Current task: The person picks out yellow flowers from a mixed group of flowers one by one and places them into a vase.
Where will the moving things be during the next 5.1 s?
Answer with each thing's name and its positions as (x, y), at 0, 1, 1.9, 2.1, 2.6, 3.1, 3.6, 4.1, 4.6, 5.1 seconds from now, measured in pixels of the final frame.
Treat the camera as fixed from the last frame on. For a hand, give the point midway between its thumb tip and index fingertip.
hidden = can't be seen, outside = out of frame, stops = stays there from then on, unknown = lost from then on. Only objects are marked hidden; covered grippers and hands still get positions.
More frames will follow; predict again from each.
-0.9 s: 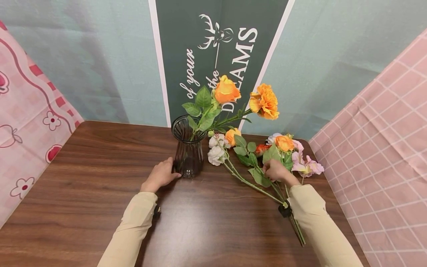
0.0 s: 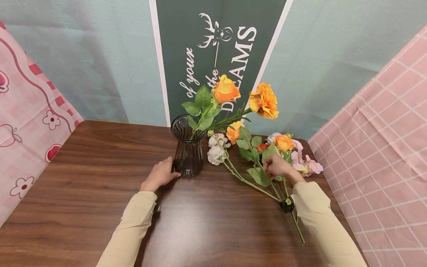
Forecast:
yellow-orange rose with leafy stem: (252, 153) (257, 154) (261, 153) (263, 152) (266, 150) (268, 150) (271, 152) (274, 153) (275, 153) (277, 151)
right hand: (271, 173) (270, 176) (268, 173) (268, 173) (267, 171) (266, 168) (265, 170) (266, 169) (265, 167) (266, 164)

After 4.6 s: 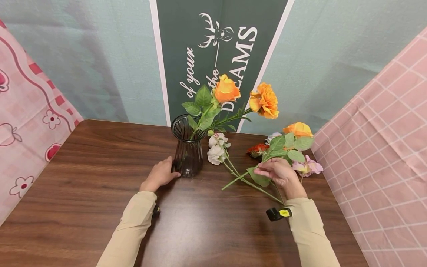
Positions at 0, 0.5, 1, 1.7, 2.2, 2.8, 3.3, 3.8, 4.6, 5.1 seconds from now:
yellow-orange rose with leafy stem: (276, 153) (277, 151) (280, 147) (282, 138) (281, 132) (281, 129) (281, 128) (281, 126) stops
right hand: (265, 167) (266, 164) (268, 158) (268, 149) (266, 141) (266, 138) (266, 136) (266, 134) (267, 132) (263, 130)

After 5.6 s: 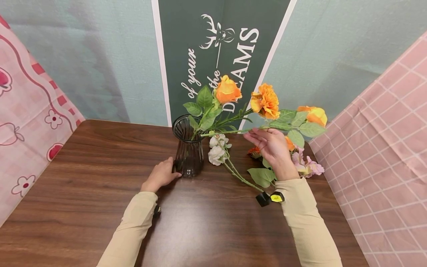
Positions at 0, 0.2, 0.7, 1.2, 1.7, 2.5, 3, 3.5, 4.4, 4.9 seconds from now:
yellow-orange rose with leafy stem: (277, 125) (276, 125) (277, 124) (277, 122) (278, 120) (278, 117) (278, 116) (276, 116) (272, 114) (266, 113)
right hand: (264, 132) (261, 131) (258, 129) (258, 127) (258, 125) (256, 122) (254, 122) (250, 121) (247, 121) (242, 123)

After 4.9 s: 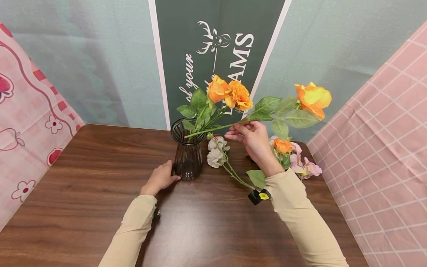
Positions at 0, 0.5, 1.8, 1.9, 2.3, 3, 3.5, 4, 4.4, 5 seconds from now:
yellow-orange rose with leafy stem: (262, 115) (259, 114) (252, 109) (251, 108) (248, 106) (248, 97) (249, 96) (250, 97) (248, 97) (243, 94)
right hand: (238, 124) (235, 125) (228, 123) (228, 123) (222, 124) (226, 120) (227, 117) (229, 115) (227, 119) (220, 118)

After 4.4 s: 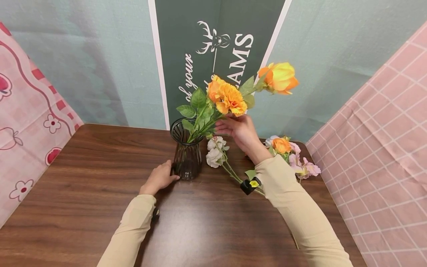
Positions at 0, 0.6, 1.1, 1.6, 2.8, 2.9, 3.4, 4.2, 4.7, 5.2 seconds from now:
right hand: (227, 119) (219, 118) (216, 121) (215, 128) (224, 134) (226, 136) (235, 147) (263, 161) (276, 167) (278, 179)

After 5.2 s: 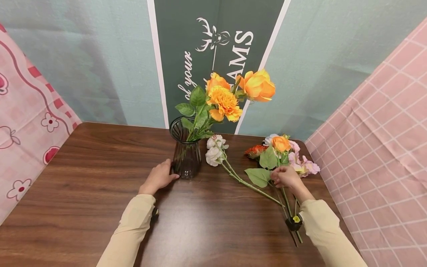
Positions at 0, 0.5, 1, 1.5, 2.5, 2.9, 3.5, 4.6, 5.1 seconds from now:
dark orange sunflower with brown stem: (265, 177) (265, 177) (265, 177) (267, 176) (270, 175) (267, 173) (267, 169) (272, 155) (276, 152)
right hand: (277, 177) (281, 185) (280, 189) (280, 190) (276, 190) (273, 188) (271, 180) (272, 164) (275, 158)

